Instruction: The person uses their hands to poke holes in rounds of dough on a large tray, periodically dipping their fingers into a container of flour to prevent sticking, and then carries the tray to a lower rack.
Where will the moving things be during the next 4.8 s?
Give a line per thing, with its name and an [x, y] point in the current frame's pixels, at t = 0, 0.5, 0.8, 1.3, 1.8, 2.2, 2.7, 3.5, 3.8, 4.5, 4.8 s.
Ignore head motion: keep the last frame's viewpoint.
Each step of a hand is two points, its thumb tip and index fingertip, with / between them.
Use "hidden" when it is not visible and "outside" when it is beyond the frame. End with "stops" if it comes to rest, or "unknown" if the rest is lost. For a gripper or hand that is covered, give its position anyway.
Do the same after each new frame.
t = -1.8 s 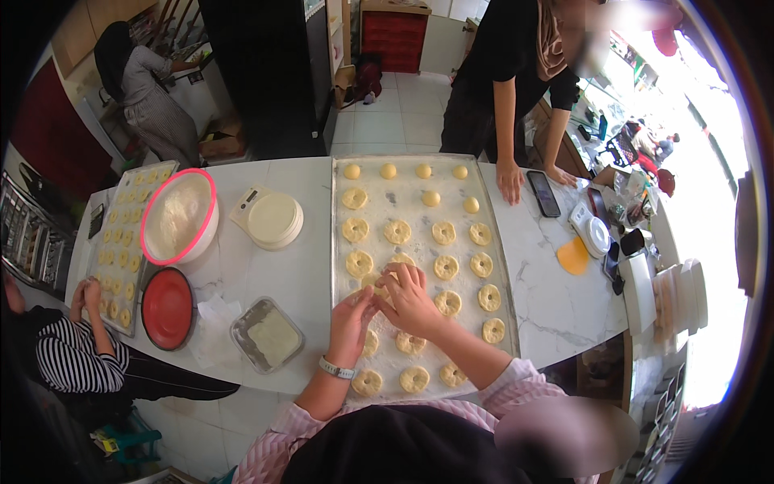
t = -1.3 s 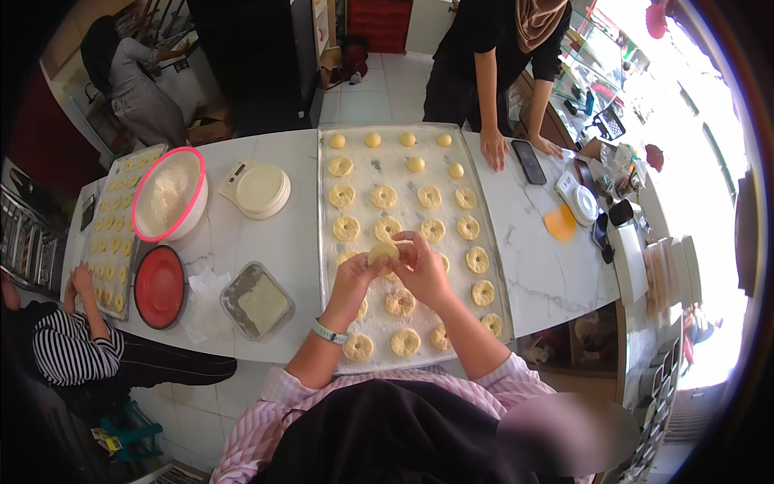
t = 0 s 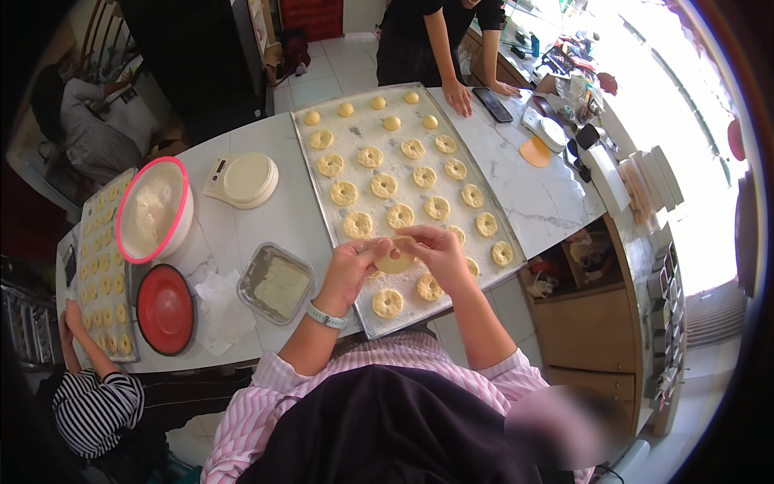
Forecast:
pale yellow dough round: [394, 257] [395, 249] [404, 241] [409, 227] [395, 184] [357, 135] stops
pale yellow dough round: [392, 123] [392, 123] [392, 123] [392, 123] [392, 123] [392, 123] [392, 123] hidden hidden [388, 130] [393, 177]
left hand: [386, 244]/[390, 242] [384, 235]/[390, 236] [394, 227]/[398, 230] [399, 212]/[402, 220] [358, 204]/[361, 204] [339, 252]/[345, 248] [345, 261]/[353, 252] [345, 214]/[373, 205] [345, 223]/[364, 212] [351, 229]/[366, 219] [381, 208]/[388, 206]
right hand: [402, 244]/[399, 232] [403, 237]/[398, 228] [409, 229]/[402, 221] [417, 222]/[409, 209] [399, 177]/[395, 179] [360, 133]/[357, 125] [280, 307]/[278, 304] [383, 141]/[384, 123] [382, 141]/[380, 121] [393, 136]/[389, 131] [391, 185]/[387, 174]

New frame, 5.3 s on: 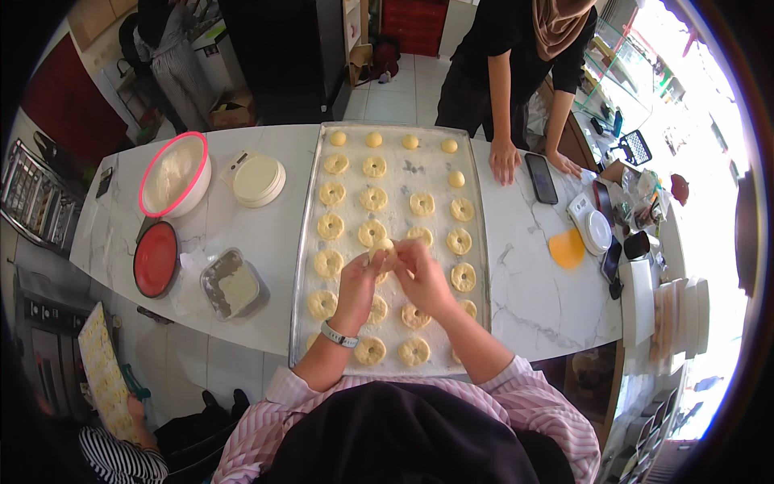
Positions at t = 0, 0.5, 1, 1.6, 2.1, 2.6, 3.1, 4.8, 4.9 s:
pale yellow dough round: [383, 248] [403, 267] [410, 279] [411, 288] [414, 286] [417, 289] [418, 286] [416, 171] [416, 171]
left hand: [382, 257]/[388, 254] [394, 266]/[392, 253] [398, 268]/[402, 264] [402, 267]/[407, 265] [407, 265]/[412, 265] [417, 271]/[418, 271] [413, 266]/[417, 266] [286, 296]/[298, 289] [285, 292]/[299, 283]
right hand: [392, 267]/[394, 248] [410, 258]/[409, 242] [421, 268]/[419, 253] [419, 272]/[414, 261] [419, 273]/[413, 260] [419, 282]/[407, 268] [424, 277]/[417, 259] [244, 299]/[244, 296] [251, 298]/[251, 295]

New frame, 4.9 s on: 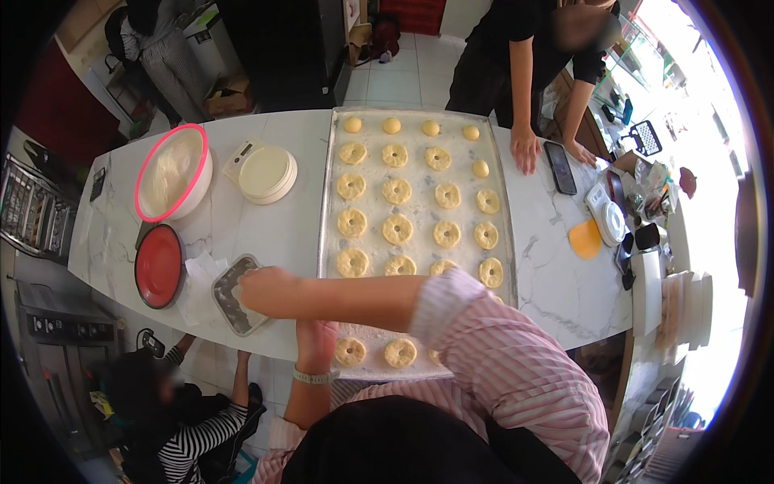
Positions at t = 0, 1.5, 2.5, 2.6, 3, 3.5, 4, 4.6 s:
pale yellow dough round: [479, 168] [474, 169] [430, 268] [425, 271] [444, 270] [446, 282] [451, 287] [454, 283]
left hand: [304, 297]/[318, 285] [375, 263]/[396, 255] [419, 268]/[424, 267] [419, 267]/[424, 265] [436, 266]/[436, 258] [434, 271]/[431, 258] [440, 270]/[441, 265] [443, 266]/[445, 268]
right hand: [266, 306]/[266, 302] [480, 173]/[475, 157] [427, 274]/[429, 252] [427, 282]/[431, 260] [446, 274]/[448, 255] [449, 274]/[449, 257] [454, 276]/[448, 260] [461, 275]/[456, 260]

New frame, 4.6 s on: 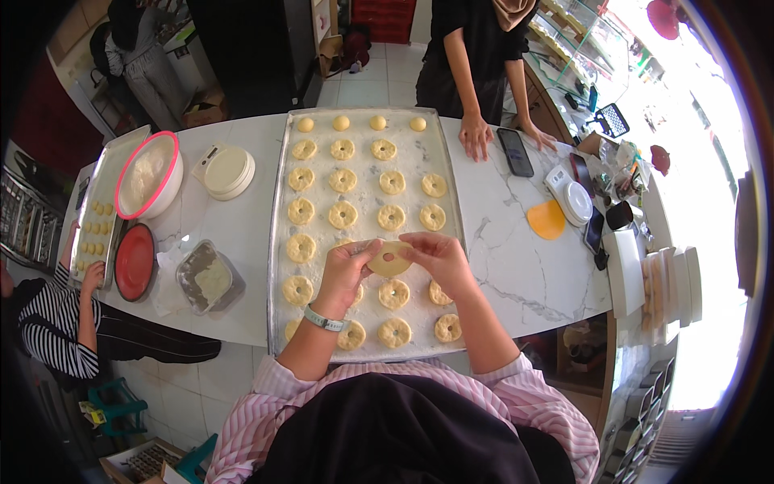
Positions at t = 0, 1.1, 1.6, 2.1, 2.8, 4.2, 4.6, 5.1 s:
pale yellow dough round: [389, 258] [394, 250] [428, 157] [424, 153] stops
pale yellow dough round: [306, 125] [306, 125] [306, 125] [306, 125] [306, 125] [310, 127] [310, 126] [306, 148]
left hand: [381, 244]/[387, 247] [373, 227]/[379, 229] [292, 265]/[302, 261] [283, 299]/[293, 293] [248, 266]/[282, 250] [270, 273]/[293, 266] [267, 275]/[290, 269] [273, 266]/[293, 260]
right hand: [401, 253]/[398, 239] [401, 243]/[395, 238] [437, 152]/[435, 146] [272, 224]/[273, 221] [270, 283]/[262, 261] [319, 126]/[311, 117] [322, 125]/[314, 128] [302, 156]/[309, 154]

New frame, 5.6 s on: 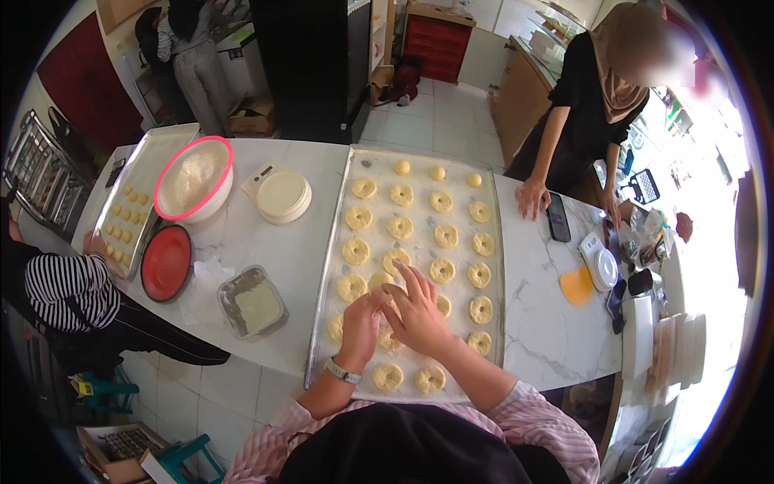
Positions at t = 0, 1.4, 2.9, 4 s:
pale yellow dough round: [382, 296] [415, 308] [405, 303] [370, 162]
left hand: [373, 292]/[385, 289] [409, 297]/[413, 294] [402, 288]/[406, 291] [336, 329]/[341, 324]
right hand: [386, 308]/[388, 288] [430, 301]/[425, 289] [412, 299]/[409, 282] [259, 314]/[256, 313]

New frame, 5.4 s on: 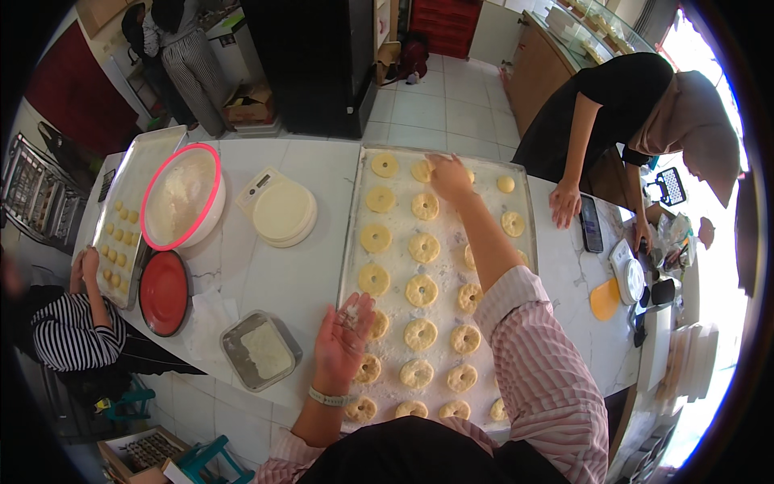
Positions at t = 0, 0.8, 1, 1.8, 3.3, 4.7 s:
pale yellow dough round: [423, 171] [411, 200] [397, 305] [444, 326] [461, 351] [448, 345]
left hand: [327, 309]/[353, 297] [349, 317]/[367, 307] [379, 312]/[392, 305] [438, 331]/[434, 309] [446, 333]/[451, 327] [447, 324]/[448, 322]
right hand: [427, 175]/[422, 162] [406, 204]/[412, 193] [399, 308]/[401, 292] [452, 331]/[450, 312] [466, 338]/[460, 320] [459, 336]/[456, 312]

